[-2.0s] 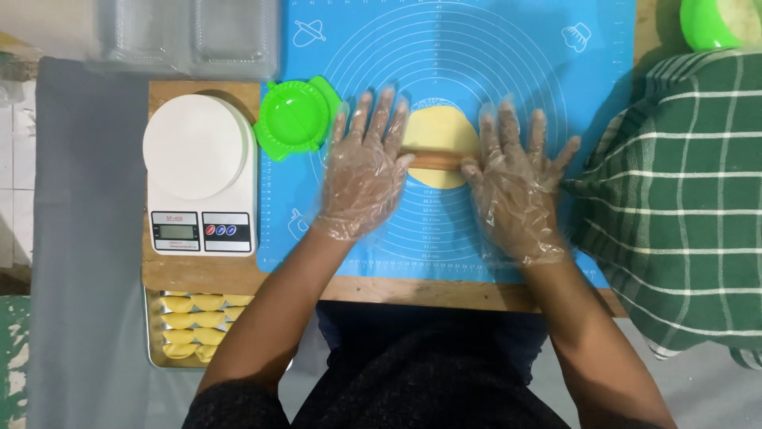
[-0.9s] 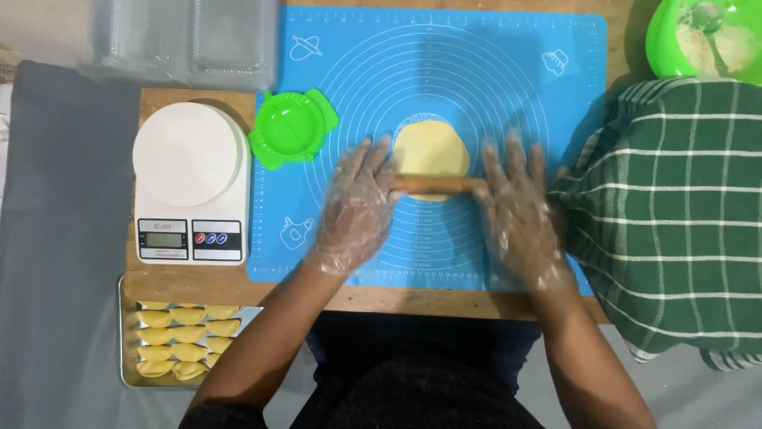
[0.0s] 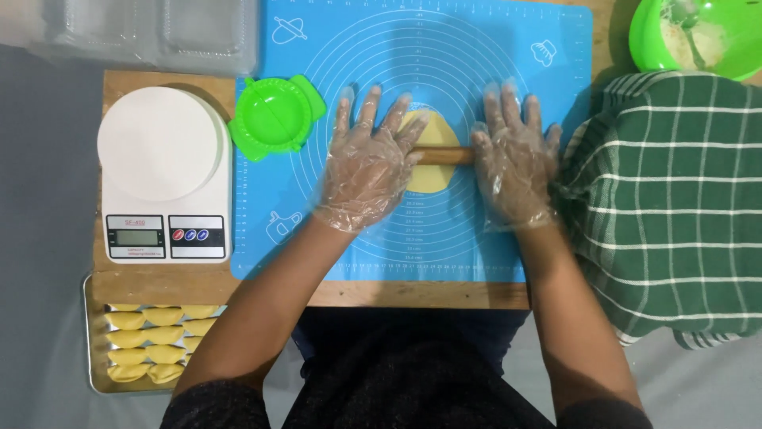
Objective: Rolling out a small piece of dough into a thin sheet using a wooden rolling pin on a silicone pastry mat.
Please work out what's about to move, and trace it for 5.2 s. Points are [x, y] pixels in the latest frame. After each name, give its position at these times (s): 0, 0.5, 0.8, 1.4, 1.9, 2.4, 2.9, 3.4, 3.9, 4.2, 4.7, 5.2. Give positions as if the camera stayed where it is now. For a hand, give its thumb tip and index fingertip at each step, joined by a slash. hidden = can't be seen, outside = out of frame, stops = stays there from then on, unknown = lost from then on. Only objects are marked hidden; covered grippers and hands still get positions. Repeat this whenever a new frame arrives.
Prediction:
wooden rolling pin: [441, 156] [458, 181] [448, 193] [437, 156] [430, 188] [431, 205] [442, 173] [441, 194] [430, 139] [427, 128] [429, 167] [437, 198]
left hand: [416, 155]/[420, 120] [404, 169]/[417, 141] [389, 187]/[392, 156] [402, 121]/[394, 81] [364, 191]/[373, 155] [364, 206]/[371, 177] [399, 175]/[394, 141] [394, 192]/[388, 153] [395, 98]/[379, 58] [397, 89]/[395, 44] [396, 163]/[391, 109] [379, 211]/[388, 177]
right hand: [477, 131]/[492, 94] [472, 184]/[493, 146] [463, 216]/[489, 169] [478, 143]/[490, 113] [452, 208]/[468, 160] [458, 241]/[469, 191] [470, 183]/[489, 142] [463, 232]/[485, 185] [464, 94]/[487, 47] [459, 80]/[487, 36] [450, 158]/[477, 108] [454, 232]/[470, 183]

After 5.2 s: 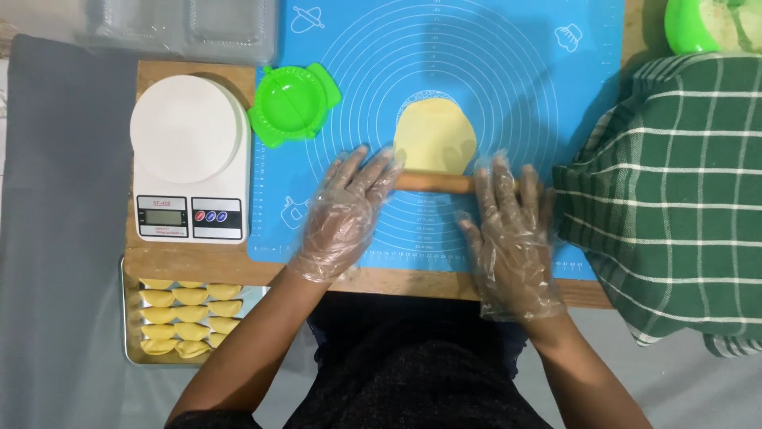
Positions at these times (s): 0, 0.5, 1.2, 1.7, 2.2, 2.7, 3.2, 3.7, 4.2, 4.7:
wooden rolling pin: [441, 184] [442, 169] [439, 199] [460, 155] [534, 86] [525, 83] stops
flat piece of yellow dough: [435, 141] [435, 141] [435, 141] [435, 141] [440, 145] [436, 153] [430, 156] [449, 109] [456, 98] [440, 125]
left hand: [389, 199]/[398, 165] [401, 166]/[398, 129] [383, 191]/[389, 161] [400, 139]/[402, 104] [435, 89]/[428, 71] [462, 114]/[468, 105] [437, 115]/[450, 109] [442, 88]/[443, 90] [428, 102]/[425, 94] [415, 152]/[414, 125]
right hand: [462, 222]/[480, 172] [484, 162]/[499, 121] [454, 228]/[475, 179] [492, 192]/[499, 172] [548, 154]/[560, 114] [510, 161]/[533, 113] [456, 153]/[454, 145] [458, 123]/[462, 117] [486, 117]/[487, 110] [449, 151]/[462, 143]

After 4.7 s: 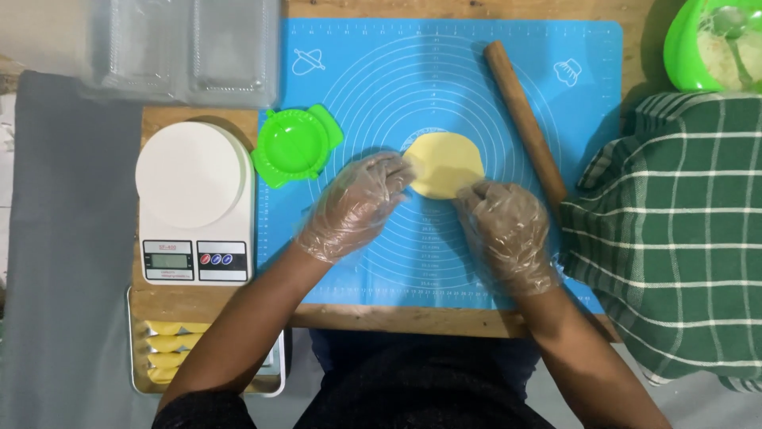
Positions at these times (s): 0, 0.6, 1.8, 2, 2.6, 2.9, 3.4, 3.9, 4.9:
wooden rolling pin: [526, 123] [526, 123] [453, 192] [453, 184] [463, 157] [465, 155] [456, 171] [453, 185] [449, 171]
left hand: [419, 195]/[417, 168] [440, 205]/[417, 194] [412, 179]/[409, 129] [418, 154]/[413, 105] [439, 83]/[441, 37] [442, 75]/[441, 28] [428, 132]/[425, 77] [416, 176]/[415, 124] [413, 168]/[409, 130]
right hand: [453, 193]/[465, 185] [443, 209]/[463, 197] [485, 199]/[484, 170] [483, 189]/[482, 153] [499, 132]/[524, 88] [503, 127]/[530, 83] [483, 163]/[511, 111] [473, 193]/[497, 142] [490, 131]/[510, 91]

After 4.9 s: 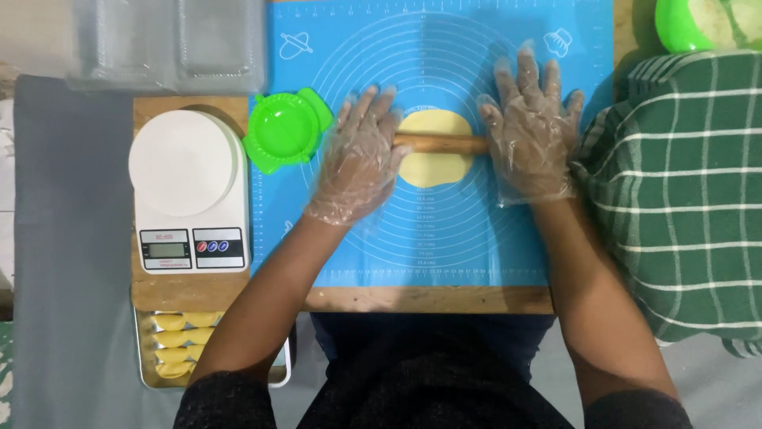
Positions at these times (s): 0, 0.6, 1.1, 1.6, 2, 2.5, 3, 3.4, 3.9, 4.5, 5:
wooden rolling pin: [445, 144] [449, 165] [445, 185] [437, 187] [438, 140] [442, 131] [438, 146] [436, 153] [439, 170] [441, 149] [443, 106]
left hand: [407, 140]/[402, 102] [417, 144]/[423, 95] [395, 173]/[406, 130] [393, 173]/[387, 157] [397, 108]/[386, 59] [401, 83]/[397, 40] [392, 125]/[384, 78] [394, 156]/[386, 106] [392, 193]/[390, 149] [403, 150]/[395, 111] [402, 61]/[392, 14]
right hand: [485, 99]/[504, 57] [476, 171]/[507, 123] [450, 226]/[484, 173] [467, 215]/[483, 171] [473, 109]/[497, 59] [473, 96]/[502, 49] [467, 125]/[489, 73] [465, 142]/[486, 90] [469, 185]/[484, 134] [480, 148]/[491, 105] [478, 60]/[502, 17]

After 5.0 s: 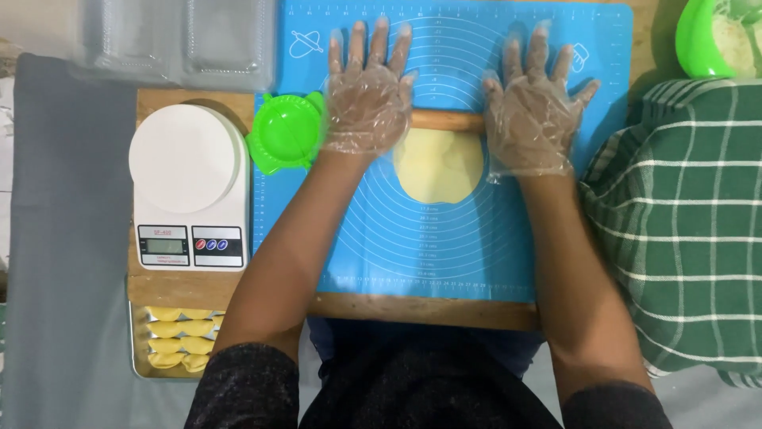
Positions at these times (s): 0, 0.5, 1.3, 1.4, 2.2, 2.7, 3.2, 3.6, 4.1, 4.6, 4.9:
wooden rolling pin: [450, 120] [454, 109] [458, 142] [458, 133] [465, 145] [463, 163] [455, 196] [447, 190] [462, 141] [451, 162] [448, 173]
left hand: [411, 73]/[404, 25] [427, 65]/[407, 49] [438, 130]/[429, 76] [436, 109]/[428, 60] [447, 142]/[439, 86] [438, 166]/[450, 123] [411, 191]/[415, 163] [411, 188]/[408, 147] [453, 83]/[463, 35] [422, 120]/[424, 71] [413, 151]/[414, 103]
right hand: [488, 77]/[514, 35] [498, 56]/[526, 21] [490, 84]/[519, 36] [484, 67]/[514, 17] [490, 89]/[513, 39] [497, 140]/[523, 98] [468, 234]/[504, 187] [485, 209]/[497, 168] [502, 112]/[534, 72] [475, 154]/[508, 102] [468, 174]/[494, 121]

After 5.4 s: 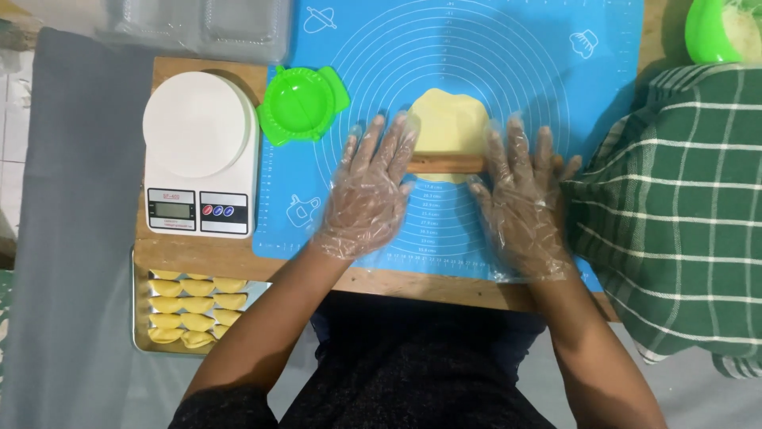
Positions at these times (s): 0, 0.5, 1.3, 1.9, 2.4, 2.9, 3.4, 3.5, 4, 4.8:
wooden rolling pin: [450, 164] [444, 178] [447, 100] [447, 78] [460, 127] [467, 85] [472, 79] [476, 85] [472, 108] [464, 153]
left hand: [411, 180]/[414, 130] [410, 182]/[414, 138] [413, 56]/[393, 7] [431, 74]/[409, 69] [431, 132]/[424, 99] [446, 47]/outside [451, 41]/outside [452, 56]/outside [450, 96]/[451, 43] [425, 138]/[431, 119]
right hand: [473, 183]/[492, 132] [473, 205]/[489, 164] [475, 40]/outside outside [499, 84]/[523, 55] [493, 2]/outside outside outside [506, 56]/[539, 11] [479, 177]/[517, 138]

